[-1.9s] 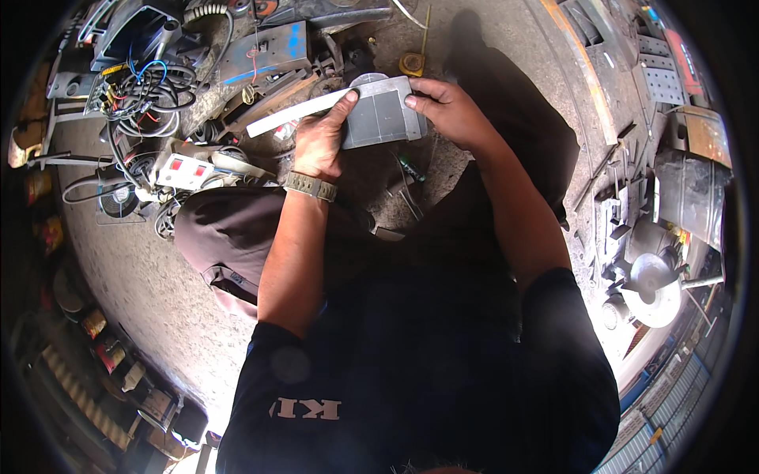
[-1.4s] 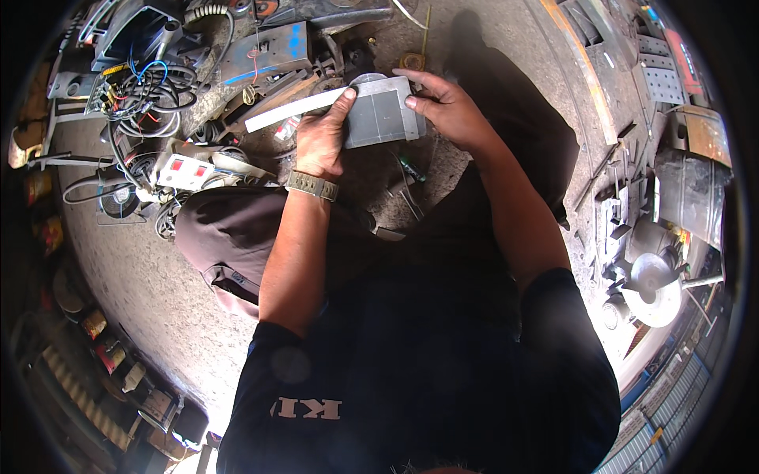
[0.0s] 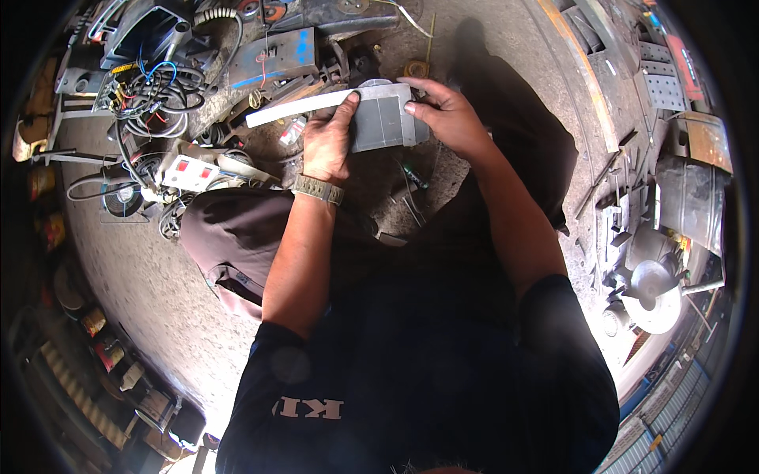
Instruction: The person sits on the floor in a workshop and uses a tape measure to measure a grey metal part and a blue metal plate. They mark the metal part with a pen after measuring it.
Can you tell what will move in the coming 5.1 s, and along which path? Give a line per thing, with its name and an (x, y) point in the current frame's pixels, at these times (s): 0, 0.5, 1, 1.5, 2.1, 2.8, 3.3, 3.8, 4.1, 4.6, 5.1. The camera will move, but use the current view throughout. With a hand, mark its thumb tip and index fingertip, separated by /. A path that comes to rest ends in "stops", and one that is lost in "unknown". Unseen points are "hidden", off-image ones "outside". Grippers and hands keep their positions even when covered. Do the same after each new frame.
grey metal plate with scribed lines: (383, 121) (374, 120) (373, 121) (372, 119) (374, 114) (374, 110) (371, 108) (372, 109) (371, 109) (373, 110) (379, 119)
L-shaped steel square ruler: (340, 100) (326, 99) (323, 99) (322, 99) (321, 96) (318, 91) (317, 91) (316, 90) (314, 91) (317, 91) (326, 94)
left hand: (354, 94)/(354, 97) (332, 90)/(340, 93) (343, 95)/(346, 97) (340, 94)/(344, 95) (336, 88)/(345, 93) (334, 85)/(344, 88) (332, 86)/(342, 88) (329, 83)/(341, 89) (327, 85)/(339, 88) (329, 85)/(342, 91) (364, 98)/(362, 94)
right hand: (406, 108)/(399, 84) (396, 111)/(400, 91) (391, 116)/(405, 96) (391, 114)/(403, 96) (395, 105)/(408, 87) (389, 104)/(407, 81) (389, 103)/(409, 81) (391, 103)/(407, 84) (385, 103)/(407, 79) (387, 103)/(407, 81) (393, 111)/(412, 94)

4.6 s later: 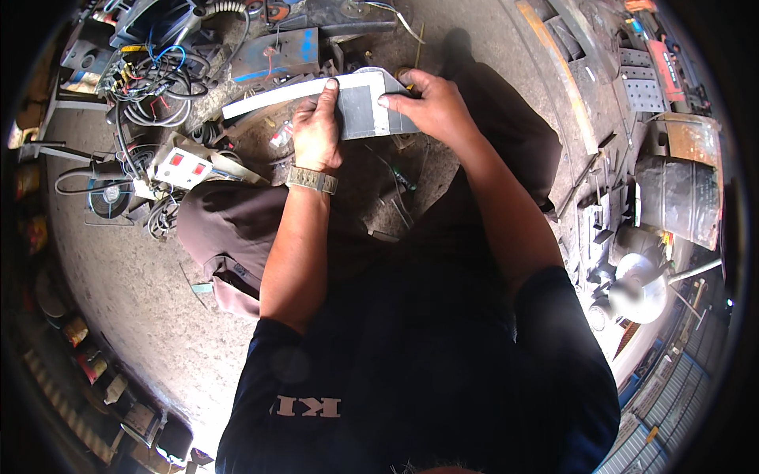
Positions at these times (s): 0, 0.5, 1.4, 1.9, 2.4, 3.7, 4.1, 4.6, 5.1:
grey metal plate with scribed lines: (370, 108) (375, 117) (377, 124) (379, 127) (377, 127) (385, 129) (382, 127) (386, 123) (378, 119)
L-shaped steel square ruler: (317, 88) (325, 92) (322, 102) (326, 104) (323, 107) (319, 115) (317, 112) stops
left hand: (330, 83)/(341, 89) (363, 96)/(360, 93) (373, 107)/(363, 98) (376, 106)/(369, 102) (375, 106)/(366, 101) (377, 111)/(370, 106) (376, 109)/(367, 99) (374, 105)/(365, 98) (368, 99)/(360, 95)
right hand: (384, 101)/(402, 82) (389, 109)/(406, 95) (394, 122)/(411, 105) (397, 124)/(413, 106) (398, 118)/(414, 102) (398, 98)/(398, 90) (380, 97)/(376, 91) (441, 83)/(431, 75) (401, 110)/(412, 94)

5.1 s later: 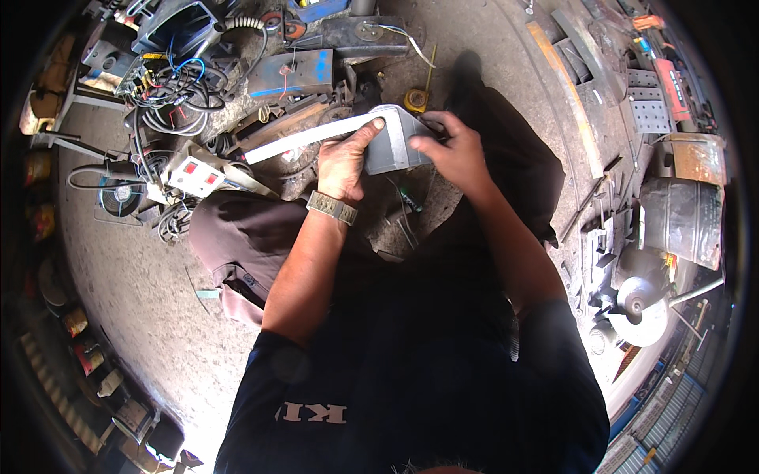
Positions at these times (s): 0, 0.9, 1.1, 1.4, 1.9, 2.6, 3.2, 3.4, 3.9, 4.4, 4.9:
grey metal plate with scribed lines: (391, 142) (395, 138) (395, 135) (370, 117) (364, 107) (358, 101) stops
L-shaped steel square ruler: (333, 129) (390, 91) (380, 92) (448, 94) (427, 122) (413, 129) stops
left hand: (382, 123)/(375, 118) (357, 120)/(372, 124) (352, 121)/(369, 122) (326, 114)/(350, 108) (322, 110)/(344, 102) (317, 107)/(341, 99) stops
right hand: (413, 134)/(425, 118) (430, 92)/(423, 94) (432, 83)/(426, 87) (474, 97)/(470, 102) (451, 118)/(451, 123) (435, 125)/(440, 128) (428, 129)/(433, 130) stops

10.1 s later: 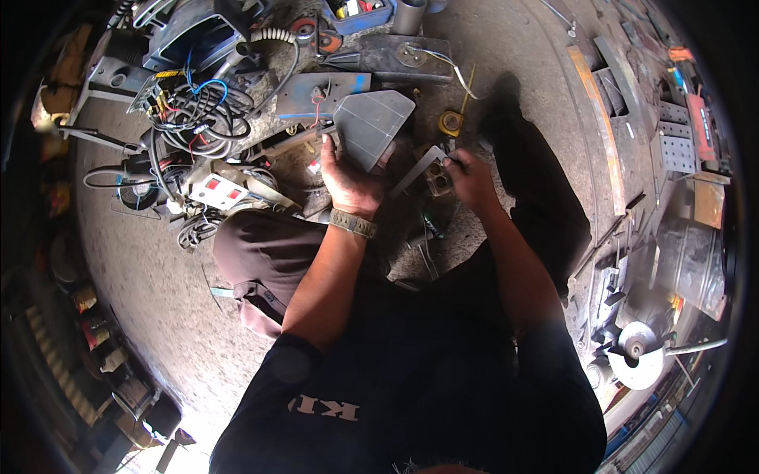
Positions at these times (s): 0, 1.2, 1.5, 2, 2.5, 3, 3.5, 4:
grey metal plate with scribed lines: (371, 126) (412, 141) (407, 140) (401, 148) (404, 151) (402, 137) (408, 141) (415, 155)
L-shaped steel square ruler: (421, 167) (412, 220) (405, 198) (401, 203) stops
left hand: (322, 135)/(351, 119) (372, 145)/(388, 135) (368, 142)/(388, 132) (359, 145)/(382, 135) (342, 152)/(384, 144) (340, 151)/(385, 142) (349, 152)/(390, 145) (371, 159)/(396, 155)
right hand: (446, 161)/(449, 160) (421, 211)/(427, 209) (428, 200)/(434, 200) (468, 164)/(462, 160) (454, 141)/(468, 140) (436, 136)/(457, 132) (446, 139)/(461, 132) (449, 125)/(459, 125)

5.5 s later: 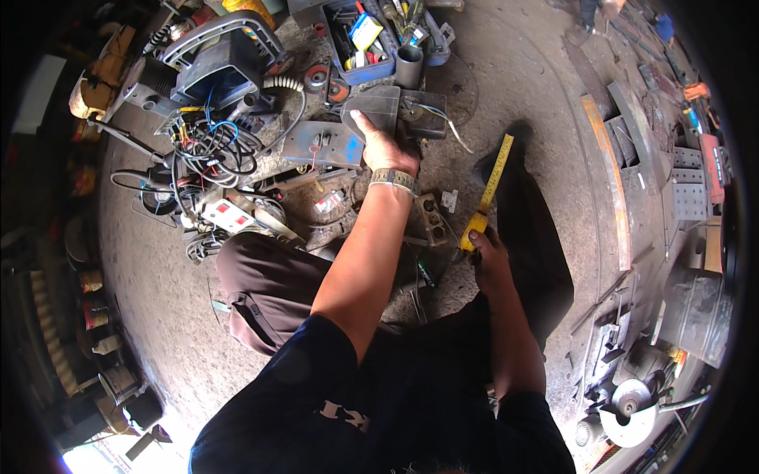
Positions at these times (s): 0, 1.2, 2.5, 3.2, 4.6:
yellow tape measure: (474, 231) (313, 281) (311, 276) (315, 275) (320, 280)
left hand: (348, 109)/(377, 109) (345, 174)/(353, 173) (338, 165)/(346, 175) (339, 171)/(346, 182) (341, 175)/(347, 187)
right hand: (473, 235)/(476, 224) (317, 291)/(336, 254) (310, 324)/(325, 280) (316, 324)/(323, 285) (322, 330)/(326, 290)

